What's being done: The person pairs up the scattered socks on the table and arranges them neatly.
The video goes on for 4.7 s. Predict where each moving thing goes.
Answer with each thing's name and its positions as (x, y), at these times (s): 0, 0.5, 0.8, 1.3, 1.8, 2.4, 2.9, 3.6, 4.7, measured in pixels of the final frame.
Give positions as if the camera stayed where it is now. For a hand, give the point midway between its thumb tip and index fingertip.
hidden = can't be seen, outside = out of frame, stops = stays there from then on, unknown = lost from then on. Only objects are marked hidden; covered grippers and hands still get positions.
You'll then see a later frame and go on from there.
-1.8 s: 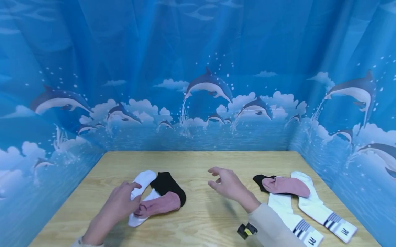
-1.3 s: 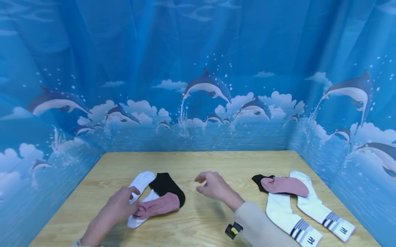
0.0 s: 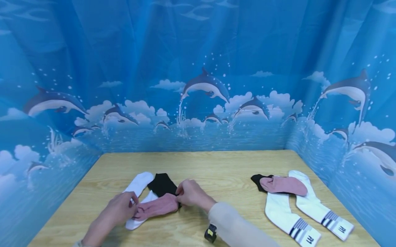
pink ankle sock: (157, 207) (157, 207) (157, 208) (156, 208) (155, 207) (157, 199) (161, 195) (166, 191) (173, 186)
left hand: (138, 207) (137, 205) (136, 208) (136, 205) (137, 205) (140, 198) (143, 192) (148, 188) (156, 183)
right hand: (175, 199) (174, 200) (175, 201) (174, 201) (173, 199) (174, 192) (176, 189) (181, 185) (188, 180)

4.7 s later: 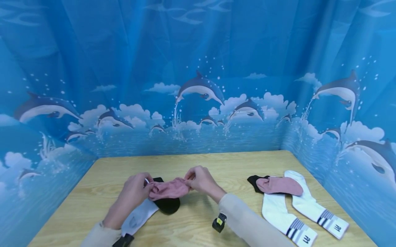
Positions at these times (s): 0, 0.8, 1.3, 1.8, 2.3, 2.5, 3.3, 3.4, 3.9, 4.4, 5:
pink ankle sock: (169, 189) (175, 186) (177, 184) (180, 183) (183, 182) (184, 181) (188, 178) (188, 178) (190, 177) (192, 175) (195, 175)
left hand: (152, 186) (158, 182) (161, 181) (164, 179) (168, 177) (169, 176) (173, 173) (173, 173) (174, 171) (177, 170) (180, 168)
right hand: (185, 183) (189, 180) (191, 178) (193, 177) (196, 176) (197, 175) (201, 174) (201, 173) (203, 173) (205, 172) (207, 171)

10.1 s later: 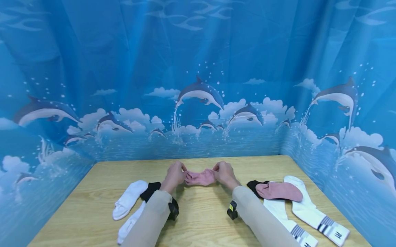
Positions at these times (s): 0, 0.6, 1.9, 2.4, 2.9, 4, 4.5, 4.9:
left hand: (186, 174) (186, 175) (186, 178) (186, 177) (190, 182) (193, 178) (204, 176) (221, 177)
right hand: (213, 173) (214, 175) (215, 177) (213, 176) (212, 179) (214, 178) (226, 174) (240, 173)

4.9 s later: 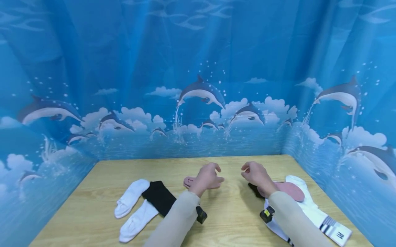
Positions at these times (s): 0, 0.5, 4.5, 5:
left hand: (222, 176) (240, 179) (267, 185) (265, 184)
right hand: (242, 172) (257, 173) (298, 185) (299, 181)

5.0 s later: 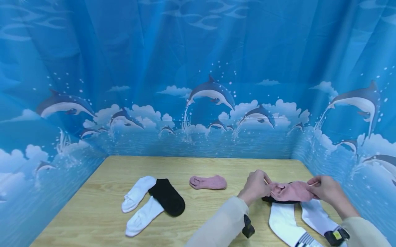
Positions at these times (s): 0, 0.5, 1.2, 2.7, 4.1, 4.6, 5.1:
pink ankle sock: (291, 191) (291, 189) (290, 188) (275, 185) (262, 182) (257, 182) (254, 181)
left hand: (272, 188) (271, 187) (270, 184) (254, 181) (241, 179) (237, 178) (233, 178)
right hand: (308, 187) (309, 185) (306, 183) (290, 179) (278, 178) (273, 178) (271, 178)

